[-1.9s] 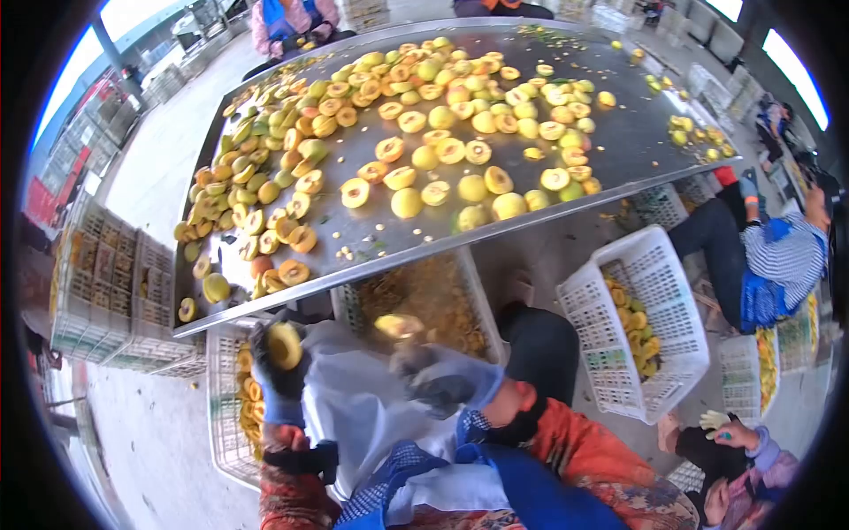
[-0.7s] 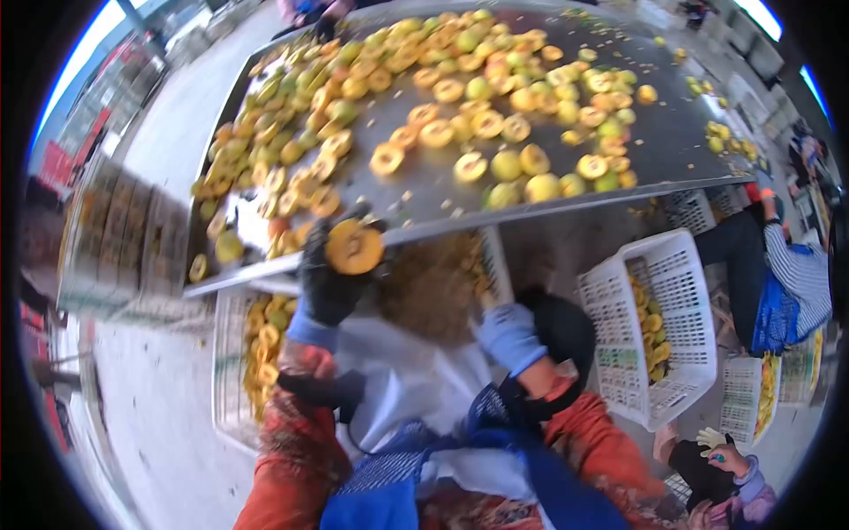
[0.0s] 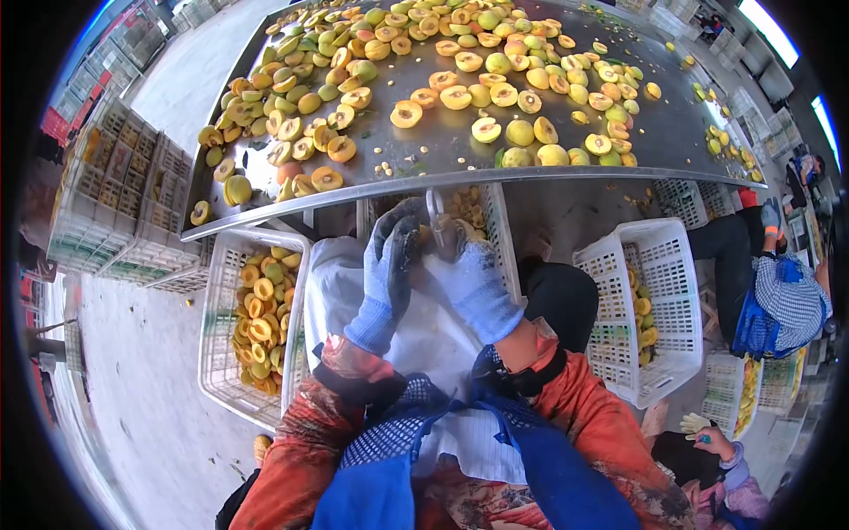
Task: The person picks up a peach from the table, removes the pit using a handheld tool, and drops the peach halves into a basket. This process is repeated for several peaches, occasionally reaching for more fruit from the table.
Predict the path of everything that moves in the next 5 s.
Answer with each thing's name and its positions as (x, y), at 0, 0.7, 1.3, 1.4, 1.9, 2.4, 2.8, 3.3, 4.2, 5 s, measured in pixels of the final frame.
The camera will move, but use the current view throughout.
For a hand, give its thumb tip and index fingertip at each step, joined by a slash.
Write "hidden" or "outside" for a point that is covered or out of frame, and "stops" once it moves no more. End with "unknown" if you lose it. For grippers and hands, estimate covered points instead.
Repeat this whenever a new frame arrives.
metal loop pitting tool: (438, 219) (433, 252) (434, 269) (434, 273) (434, 291) (449, 252) (463, 253) (473, 253) (423, 253) (438, 269)
yellow peach half: (419, 238) (410, 250) (421, 252) (424, 253) (433, 255) (345, 228) hidden hidden hidden hidden
yellow peach half: (406, 114) (406, 114) (406, 114) (406, 114) (406, 114) (406, 114) (406, 114) (391, 128) (389, 241) (425, 262)
left hand: (403, 229)/(412, 209) (414, 234)/(422, 216) (415, 234)/(419, 222) (422, 230)/(427, 221) (434, 232)/(440, 230) (334, 227)/(324, 210) (330, 146)/(325, 137) (394, 125)/(388, 114) (383, 244)/(379, 212) (408, 237)/(419, 225)
right hand: (429, 257)/(436, 239) (444, 285)/(453, 253) (426, 313)/(442, 296) (421, 316)/(436, 313) (421, 314)/(431, 325) (467, 276)/(442, 275) (471, 269)/(482, 258) (469, 259)/(475, 245) (437, 283)/(451, 259) (435, 305)/(446, 291)

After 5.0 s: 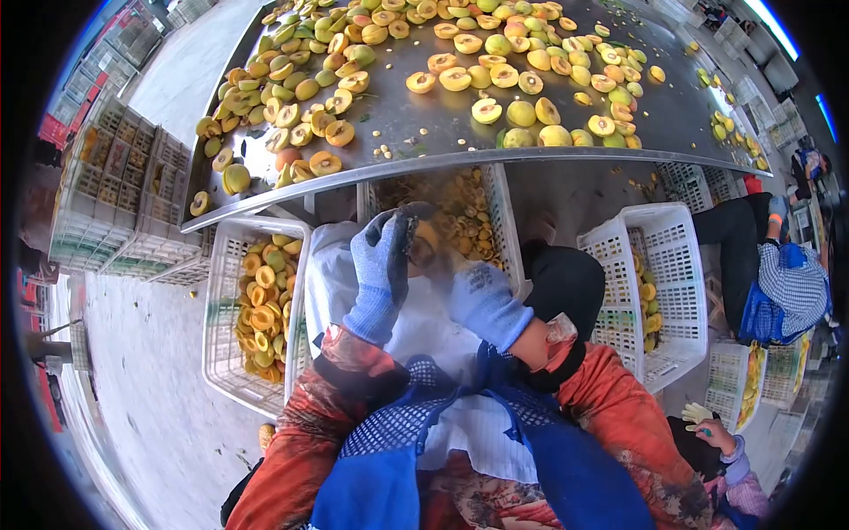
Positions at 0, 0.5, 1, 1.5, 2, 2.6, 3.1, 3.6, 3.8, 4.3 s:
metal loop pitting tool: (438, 252) (463, 215) (436, 250) (447, 259) (451, 281) hidden hidden hidden hidden hidden
yellow peach half: (422, 244) (433, 253) (418, 245) (434, 254) hidden hidden hidden (455, 217) (454, 230) (407, 216)
left hand: (404, 217)/(417, 206) (434, 237)/(437, 212) (429, 239)/(431, 212) (426, 223)/(441, 217) (443, 223)/(449, 220) (448, 213)/(445, 201) (446, 206)/(447, 199) (440, 197)/(447, 187) (449, 204)/(454, 204) (409, 214)/(405, 194)
right hand: (435, 289)/(446, 274) (461, 248)/(468, 224) (450, 282)/(457, 251) (446, 292)/(458, 284) (440, 306)/(449, 308) (437, 279)/(441, 273) (443, 275)/(447, 267) (451, 274)/(457, 282) (457, 286)/(459, 287) (453, 287)/(441, 277)

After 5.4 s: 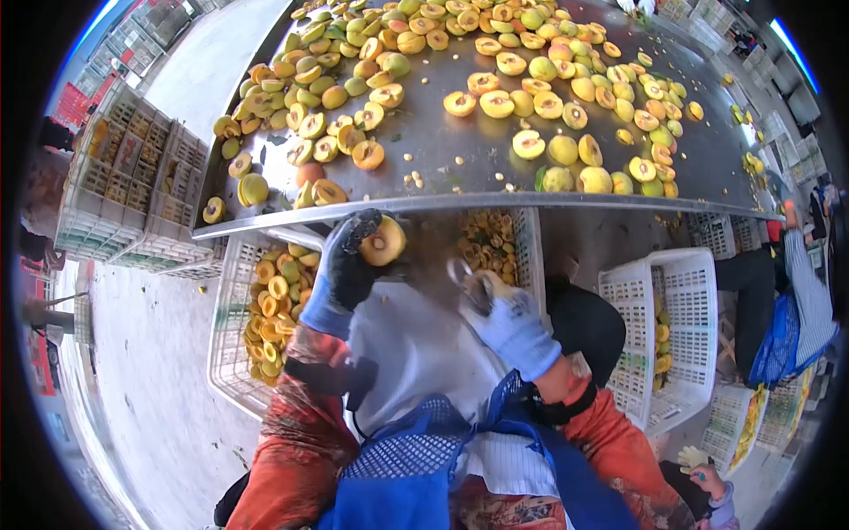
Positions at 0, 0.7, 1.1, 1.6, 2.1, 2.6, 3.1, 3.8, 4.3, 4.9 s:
metal loop pitting tool: (466, 280) (460, 298) (463, 299) (470, 305) (473, 304) (465, 306) (470, 324) (479, 357) (498, 294) (495, 290)
yellow peach half: (382, 241) (445, 303) (448, 304) (462, 305) (478, 316) (458, 309) (470, 305) (488, 316) hidden hidden
left hand: (388, 248)/(377, 216) (456, 303)/(447, 288) (460, 305)/(451, 287) (473, 300)/(475, 265) (487, 317)/(491, 259) (464, 303)/(456, 243) (463, 287)/(472, 263) (485, 293)/(501, 279) (262, 270)/(249, 257) (354, 151)/(365, 145)
right hand: (466, 307)/(479, 283) (457, 331)/(472, 307) (458, 326)/(475, 304) (461, 335)/(477, 312) (459, 340)/(473, 320) (459, 337)/(477, 313) (450, 339)/(463, 320) (493, 377)/(474, 376) (496, 313)/(508, 296) (490, 307)/(501, 288)

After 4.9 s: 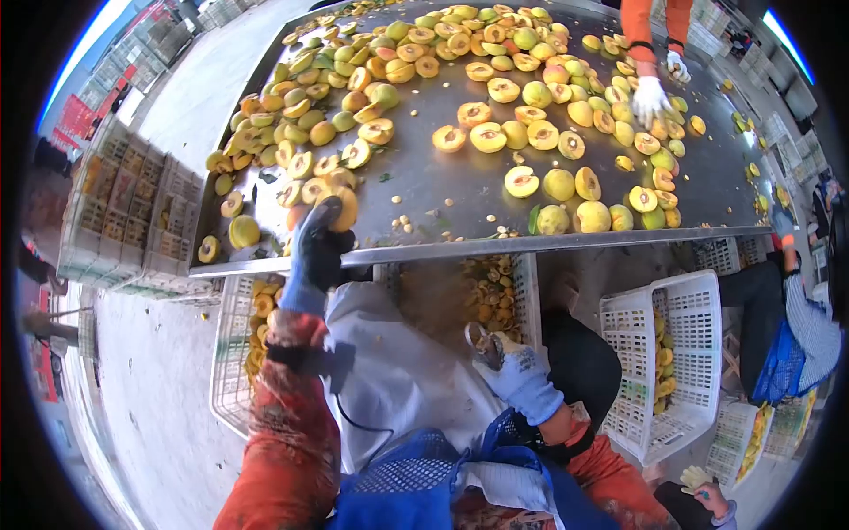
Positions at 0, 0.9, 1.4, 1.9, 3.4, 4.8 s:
metal loop pitting tool: (483, 343) (464, 375) (451, 397) (447, 395) (495, 339) hidden
yellow peach half: (338, 208) (422, 360) (437, 355) hidden hidden hidden
yellow peach half: (316, 242) (316, 242) (316, 242) (316, 242) hidden (447, 341)
left hand: (333, 206)/(347, 196) (403, 359)/(404, 331) (425, 341)/(433, 330) (439, 331)/(438, 321) (338, 233)/(323, 217) (415, 348)/(431, 327)
right hand: (478, 361)/(489, 341) (432, 401)/(446, 378) (432, 427)/(441, 419) (429, 421)/(438, 427) (485, 359)/(501, 339) (449, 388)/(457, 368)

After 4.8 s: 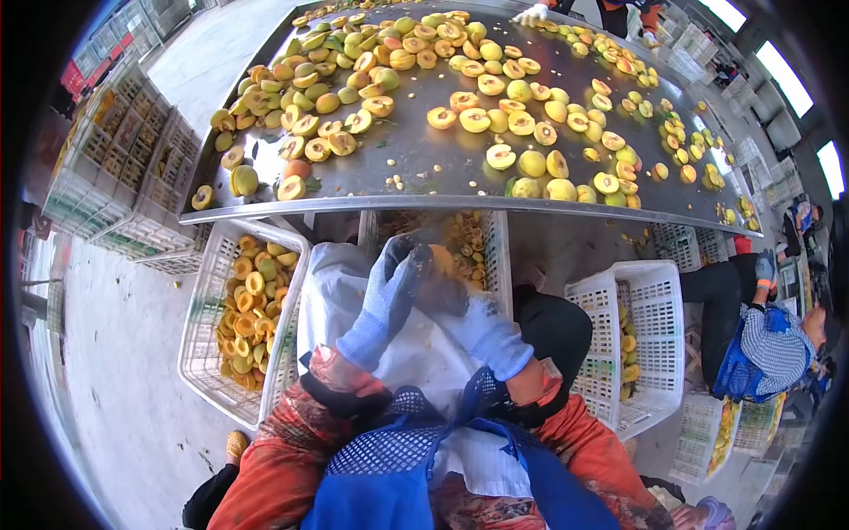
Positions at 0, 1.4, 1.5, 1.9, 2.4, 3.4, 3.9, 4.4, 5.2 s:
metal loop pitting tool: hidden hidden hidden hidden (444, 316) (463, 291) (440, 278) (440, 286) (442, 303)
yellow peach half: (439, 261) hidden hidden hidden (458, 289) hidden hidden hidden hidden
yellow peach half: (341, 142) (341, 142) (341, 142) (341, 142) (341, 142) (348, 137) (327, 198) (392, 258) hidden
left hand: (416, 253)/(428, 243) (428, 254)/(440, 246) (430, 254)/(436, 246) (438, 259)/(441, 256) (457, 270)/(465, 267) (348, 136)/(325, 133) (309, 175)/(334, 168) (388, 243)/(392, 226) (438, 247)/(429, 236)
right hand: (439, 306)/(446, 290) (424, 323)/(432, 316) (421, 329)/(425, 330) (439, 352)/(433, 344) (450, 342)/(439, 342) (459, 303)/(474, 294) (439, 296)/(450, 280) (417, 295)/(425, 276) (428, 331)/(419, 332)

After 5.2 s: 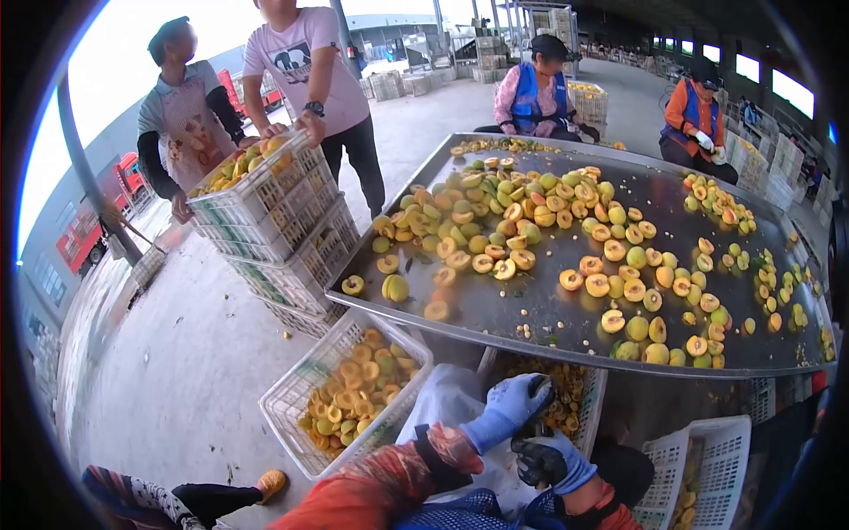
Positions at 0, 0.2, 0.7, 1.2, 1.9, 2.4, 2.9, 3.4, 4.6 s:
metal loop pitting tool: (539, 432) (539, 434) (543, 437) (538, 429) (543, 424) (546, 422) (549, 405) hidden (462, 412)
yellow peach half: (504, 268) (504, 268) (504, 268) (504, 268) (504, 268) (511, 269) (513, 370) (525, 431) (435, 417)
left hand: (550, 389)/(545, 380) (550, 399)/(545, 394) (559, 401)/(564, 392) (554, 396)/(559, 391) (402, 349)/(391, 335) (513, 277)/(508, 253) (514, 372)/(520, 348) (519, 440)/(524, 406) (427, 403)/(443, 395)
right hand: (524, 449)/(516, 449) (528, 451)/(519, 454) (537, 454)/(527, 453) (545, 447)/(540, 455) (553, 442)/(566, 435) (538, 433)/(550, 429) (533, 418)/(533, 420) (544, 431)/(531, 436) (442, 430)/(455, 418)

